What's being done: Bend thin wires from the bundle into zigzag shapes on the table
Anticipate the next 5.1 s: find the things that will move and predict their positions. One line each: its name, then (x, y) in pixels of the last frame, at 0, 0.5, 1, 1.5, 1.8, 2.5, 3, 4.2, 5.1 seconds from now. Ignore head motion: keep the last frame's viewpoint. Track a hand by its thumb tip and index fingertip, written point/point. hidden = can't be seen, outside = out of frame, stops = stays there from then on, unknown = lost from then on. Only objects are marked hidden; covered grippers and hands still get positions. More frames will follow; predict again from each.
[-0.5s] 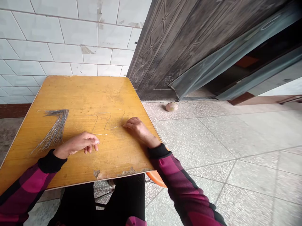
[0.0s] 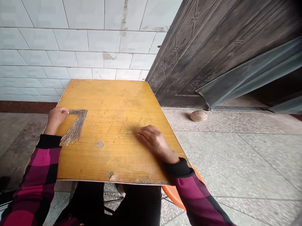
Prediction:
thin bent metal wire: hidden hidden (74, 121) (72, 121) (71, 121) (114, 131) (110, 141) (111, 133) (105, 131)
left hand: (69, 112)/(69, 112) (76, 121)/(74, 122) (72, 119)/(72, 120) unknown
right hand: (140, 134)/(137, 134) (137, 136)/(134, 136) (137, 136)/(134, 135) (136, 136)/(134, 136) (139, 134)/(136, 134) (114, 135)/(112, 138) (108, 141)/(107, 144) (110, 137)/(109, 137) (108, 142)/(105, 136)

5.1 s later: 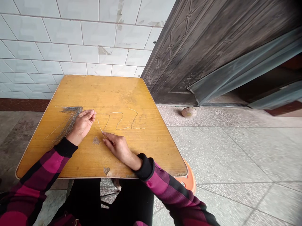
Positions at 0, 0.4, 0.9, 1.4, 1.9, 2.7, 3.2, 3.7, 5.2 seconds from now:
thin bent metal wire: (101, 128) (101, 127) (103, 131) (104, 131) (102, 129) (111, 132) (110, 131) (107, 132) (103, 135)
left hand: (95, 112)/(93, 112) (103, 113)/(101, 114) (109, 117)/(108, 119) (109, 117)/(109, 118) (105, 116)/(104, 115) (115, 125)/(115, 128) (106, 123)/(107, 125) (105, 128)/(106, 133) (102, 124)/(104, 128)
right hand: (104, 139)/(100, 133) (106, 141)/(103, 138) (103, 144)/(101, 143) (103, 142)/(102, 142) (107, 144)/(106, 135) (111, 130)/(110, 131) (112, 130)/(113, 133) (108, 135)/(107, 135) (100, 152)/(101, 153)

